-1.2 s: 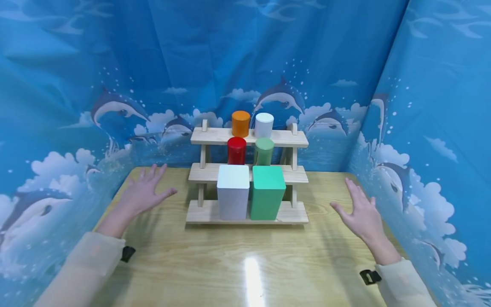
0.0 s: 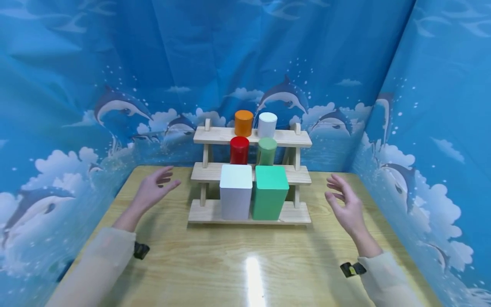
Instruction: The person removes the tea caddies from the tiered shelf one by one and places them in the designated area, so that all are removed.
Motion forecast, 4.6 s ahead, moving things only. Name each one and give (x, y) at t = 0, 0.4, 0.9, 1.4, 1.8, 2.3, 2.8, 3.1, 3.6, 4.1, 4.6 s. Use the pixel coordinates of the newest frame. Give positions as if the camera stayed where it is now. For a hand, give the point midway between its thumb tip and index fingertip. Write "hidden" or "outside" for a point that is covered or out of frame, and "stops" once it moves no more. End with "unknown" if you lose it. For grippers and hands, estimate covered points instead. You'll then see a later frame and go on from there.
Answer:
green square tea tin: (270, 192) (270, 192) (270, 192) (270, 192) (270, 192) (269, 192) (270, 193) (272, 196) (276, 202) (276, 210) (271, 220)
left hand: (175, 173) (181, 174) (189, 175) (192, 174) (194, 173) stops
right hand: (328, 183) (314, 184) (297, 183) (286, 180) (281, 180) (279, 182) (279, 183) (283, 188) (288, 195) (289, 204) (283, 215)

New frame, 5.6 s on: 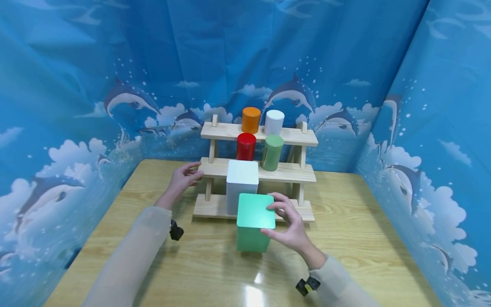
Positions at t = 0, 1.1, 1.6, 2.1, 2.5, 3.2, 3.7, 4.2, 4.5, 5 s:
green square tea tin: (255, 222) (219, 224) (210, 224) (205, 225) stops
right hand: (265, 220) (228, 224) (219, 224) (213, 223) (214, 224) (226, 222) (238, 220) (249, 214) (258, 205) (263, 191)

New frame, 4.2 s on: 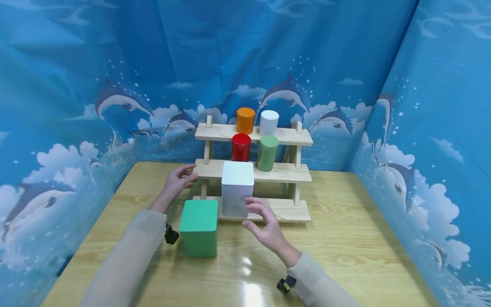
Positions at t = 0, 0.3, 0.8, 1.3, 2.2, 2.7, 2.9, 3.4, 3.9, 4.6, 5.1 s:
white square tea tin: (238, 188) (238, 188) (238, 188) (238, 188) (237, 189) (237, 188) (237, 189) (238, 190) (240, 193) (243, 200) (244, 205)
right hand: (244, 215) (253, 207) (258, 192) (252, 182) (244, 179) (243, 179) (243, 179) (245, 181) (247, 187) (251, 195) (252, 202)

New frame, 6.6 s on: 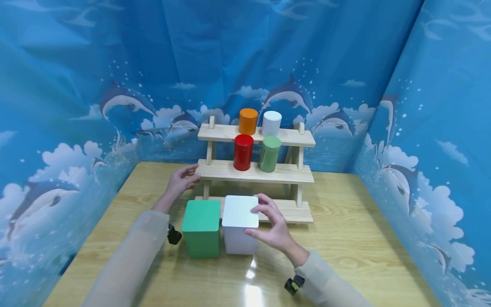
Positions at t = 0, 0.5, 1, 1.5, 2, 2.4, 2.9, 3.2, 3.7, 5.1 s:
right hand: (249, 221) (248, 224) (248, 225) (248, 225) (251, 223) (256, 219) (263, 213) (268, 204) (278, 180) (274, 145)

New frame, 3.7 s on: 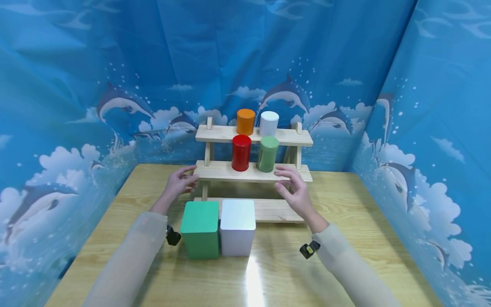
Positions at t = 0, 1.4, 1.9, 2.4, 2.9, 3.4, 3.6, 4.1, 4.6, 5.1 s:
pale green cylindrical tea tin: (268, 154) (268, 154) (268, 154) (268, 156) (267, 159) (268, 163) (268, 165) (269, 172) (269, 180) (273, 193)
right hand: (276, 180) (271, 145) (268, 145) (268, 146) (269, 150) (270, 154) (271, 157) (272, 164) (274, 173) (276, 189)

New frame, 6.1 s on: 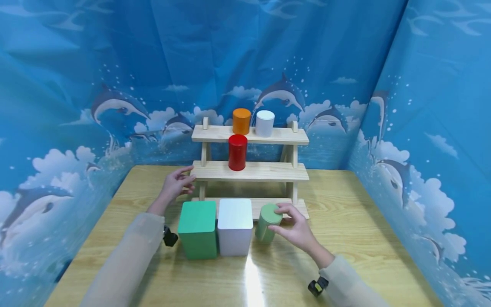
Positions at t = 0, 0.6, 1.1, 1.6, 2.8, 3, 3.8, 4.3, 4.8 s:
pale green cylindrical tea tin: (269, 223) (266, 231) stops
right hand: (272, 220) (269, 230) (267, 232) (268, 230) (274, 214) (274, 211) (275, 192) (268, 180) (256, 165)

